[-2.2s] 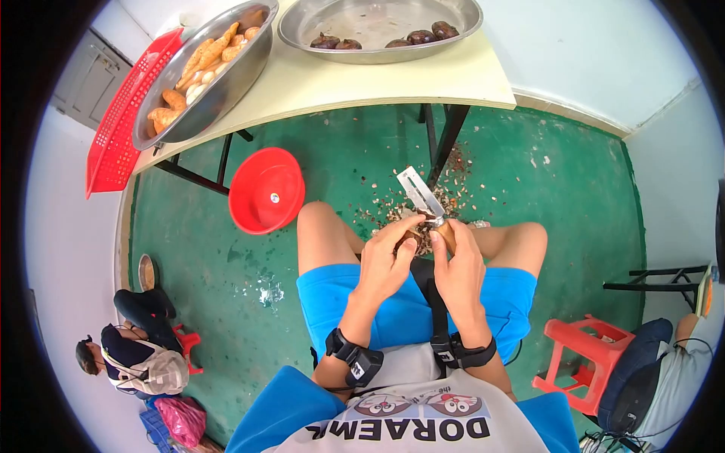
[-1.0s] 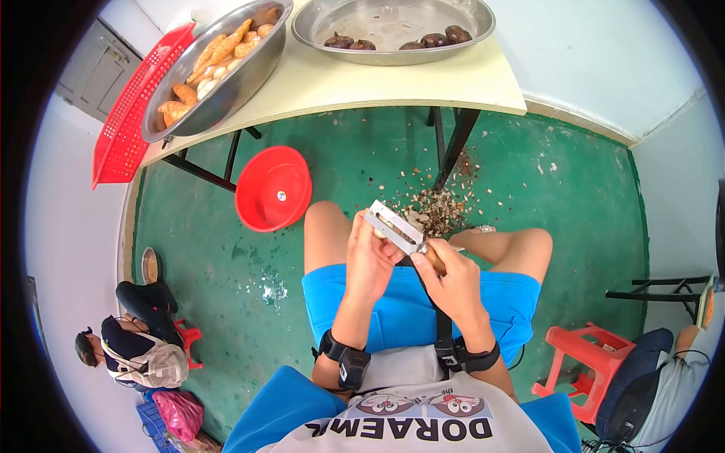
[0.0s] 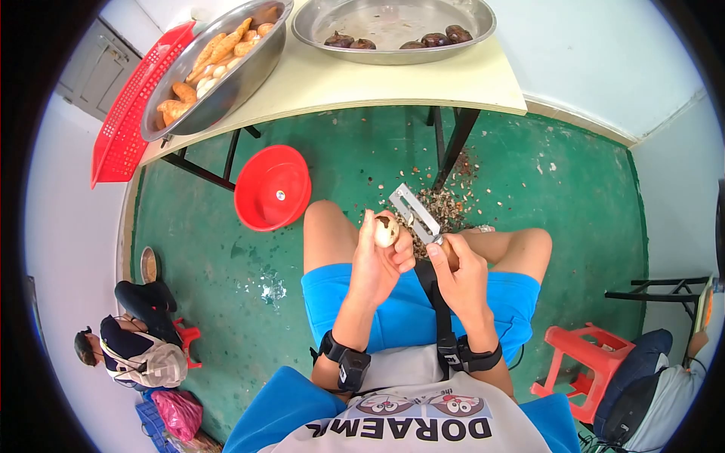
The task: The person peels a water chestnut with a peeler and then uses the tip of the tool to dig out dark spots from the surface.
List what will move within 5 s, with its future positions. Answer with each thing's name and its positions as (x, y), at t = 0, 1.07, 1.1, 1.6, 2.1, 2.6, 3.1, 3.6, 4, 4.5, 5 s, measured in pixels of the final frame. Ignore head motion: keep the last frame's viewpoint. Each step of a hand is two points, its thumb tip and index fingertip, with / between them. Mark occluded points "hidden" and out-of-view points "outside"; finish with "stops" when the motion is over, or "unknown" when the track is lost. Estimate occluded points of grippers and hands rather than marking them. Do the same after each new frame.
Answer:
metal peeler with wooden handle: (426, 226) (454, 213) (456, 213) (411, 240) (408, 242) (436, 220) (424, 230) (422, 231) (429, 226) (435, 224) (439, 223)
partly peeled water chestnut: (385, 231) (400, 244) (397, 242) (383, 235) (383, 238) (398, 250) (382, 227) (379, 229) (395, 249) (416, 253) (422, 259)
left hand: (362, 210)/(393, 219) (381, 224)/(395, 231) (379, 220)/(393, 229) (370, 215)/(380, 216) (367, 220)/(370, 220) (384, 236)/(388, 231) (365, 215)/(383, 211) (353, 211)/(392, 216) (377, 232)/(398, 232) (422, 249)/(414, 241) (428, 256)/(419, 246)
right hand: (430, 247)/(441, 242) (453, 235)/(458, 241) (457, 235)/(461, 240) (420, 257)/(433, 248) (416, 264)/(424, 253) (437, 242)/(442, 247) (429, 251)/(441, 248) (428, 253)/(441, 248) (433, 248)/(451, 237) (440, 245)/(458, 236) (445, 245)/(462, 236)

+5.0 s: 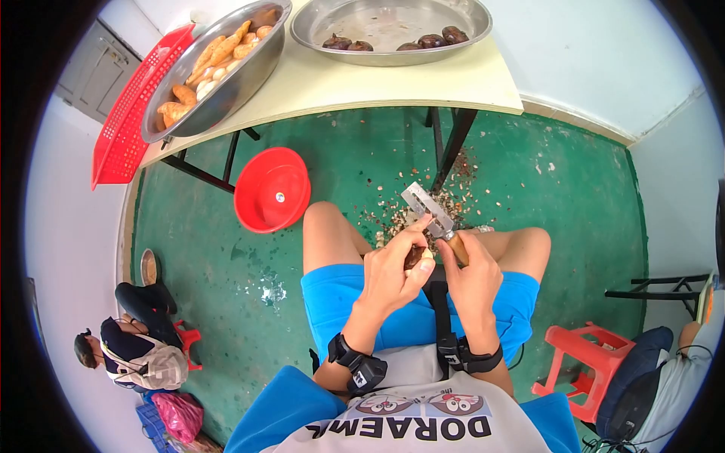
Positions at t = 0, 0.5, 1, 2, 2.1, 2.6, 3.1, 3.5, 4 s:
partly peeled water chestnut: (419, 257) (423, 258) (423, 259) (409, 245) (398, 240) (394, 237) (398, 238) (397, 236) (404, 236)
left hand: (426, 254)/(417, 245) (434, 256)/(421, 245) (436, 257)/(421, 247) (419, 242)/(411, 236) (411, 238)/(405, 232) (406, 231)/(401, 229) (408, 231)/(401, 230) (405, 229)/(400, 225) (404, 225)/(407, 223)

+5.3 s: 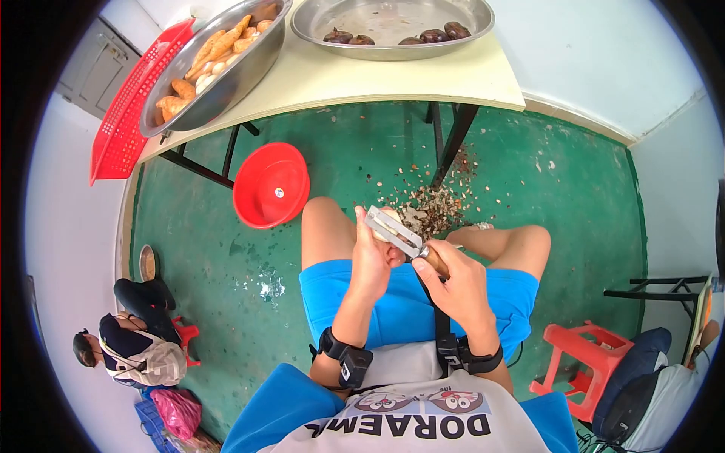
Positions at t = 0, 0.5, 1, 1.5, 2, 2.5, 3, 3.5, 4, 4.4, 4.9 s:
metal peeler with wooden handle: (408, 242) (406, 242) (403, 238) (456, 212) (447, 216) (410, 238) (411, 236) (406, 263) (405, 264) (410, 238) (447, 226)
partly peeled water chestnut: (386, 223) (385, 223) (378, 229) (391, 222) (389, 224) (387, 230) (377, 228) (361, 226) (361, 229) (365, 236) (404, 242)
left hand: (359, 206)/(396, 219) (359, 211)/(385, 216) (352, 215)/(365, 215) (363, 208)/(386, 212) (366, 205)/(396, 212) (358, 211)/(393, 220) (354, 208)/(382, 217) (335, 206)/(361, 212) (339, 208)/(352, 223) (343, 217)/(356, 229) (385, 216)/(405, 230)
right hand: (416, 264)/(429, 248) (416, 261)/(430, 248) (409, 262)/(424, 249) (454, 233)/(461, 232) (447, 239)/(455, 235) (421, 260)/(433, 245) (419, 258)/(434, 245) (425, 277)/(433, 265) (424, 278)/(430, 268) (420, 260)/(430, 248) (426, 258)/(433, 245)

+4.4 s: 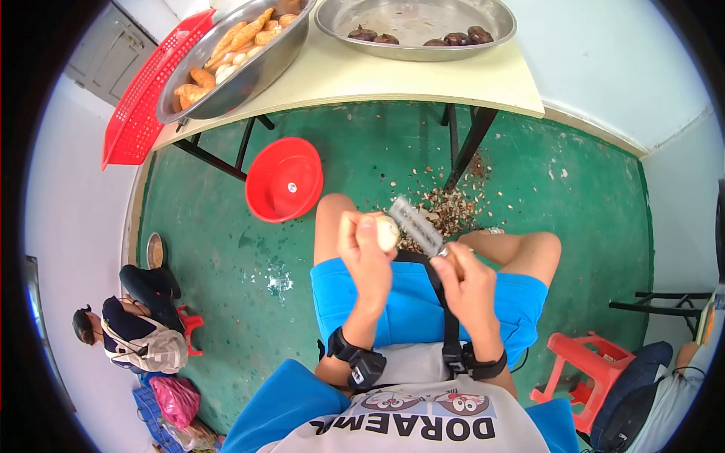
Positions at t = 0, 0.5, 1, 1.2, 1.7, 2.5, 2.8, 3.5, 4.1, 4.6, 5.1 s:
metal peeler with wooden handle: (427, 238) (465, 227) (501, 220) (495, 222) (472, 216) (450, 227) (444, 228) (425, 241) (415, 245) (419, 242) (453, 219)
partly peeled water chestnut: (384, 233) (422, 241) (437, 243) (434, 238) (429, 222) (421, 222) (409, 224) (401, 232) (396, 226) (396, 234) (411, 232)
left hand: (363, 213)/(375, 226) (404, 214)/(423, 229) (423, 216)/(442, 233) (421, 215)/(440, 226) (428, 220)/(427, 208) (414, 218)/(430, 200) (397, 212)/(417, 208) (389, 210)/(413, 215) (377, 211)/(394, 220) (379, 212)/(385, 220) (398, 208)/(407, 235)
right hand: (436, 260)/(446, 248) (442, 258)/(450, 246) (471, 242)/(477, 238) (467, 247)/(474, 241) (468, 243)/(463, 234) (453, 250)/(456, 243) (449, 252)/(453, 244) (432, 263)/(442, 250) (425, 265)/(441, 249) (426, 264)/(443, 248) (458, 241)/(464, 237)

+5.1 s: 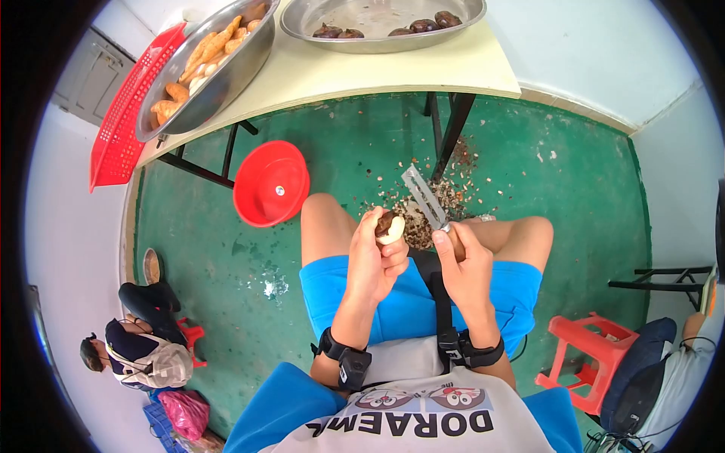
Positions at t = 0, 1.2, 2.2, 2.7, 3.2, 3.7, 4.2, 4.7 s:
metal peeler with wooden handle: (433, 211) (392, 242) (395, 240) (394, 240) (393, 240) (445, 208) (398, 236) (397, 237)
partly peeled water chestnut: (390, 228) (372, 224) (374, 221) (374, 222) (371, 231) (393, 229) (377, 230) (372, 232)
left hand: (374, 204)/(385, 232) (339, 209)/(371, 211) (341, 211)/(376, 212) (347, 215)/(369, 215) (348, 214)/(351, 221) (368, 208)/(395, 216) (357, 204)/(375, 219) (350, 214)/(358, 218)
right hand: (439, 233)/(446, 229) (403, 262)/(417, 242) (406, 259)/(423, 240) (404, 261)/(421, 241) (401, 264)/(418, 245) (448, 230)/(454, 226) (409, 258)/(423, 240) (404, 260)/(421, 242)

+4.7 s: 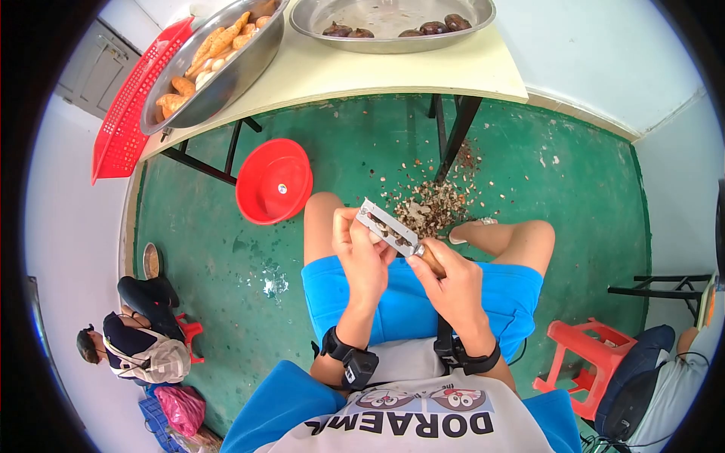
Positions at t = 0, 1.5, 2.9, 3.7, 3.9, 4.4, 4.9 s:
metal peeler with wooden handle: (402, 238) (450, 213) (452, 245) (496, 219) (494, 215) (478, 209) (507, 220)
partly peeled water chestnut: (377, 232) (386, 232) (425, 246) (432, 252) (431, 251) (447, 235) (458, 248)
left hand: (356, 213)/(364, 218) (365, 207)/(395, 212) (405, 227)/(427, 242) (419, 228)/(442, 246) (416, 226)/(441, 243) (448, 242)/(448, 210) (467, 257)/(464, 225)
right hand: (409, 261)/(426, 243) (452, 236)/(457, 234) (429, 255)/(436, 254) (445, 251)/(448, 260) (450, 246)/(452, 253) (464, 229)/(449, 233) (478, 234)/(458, 242)

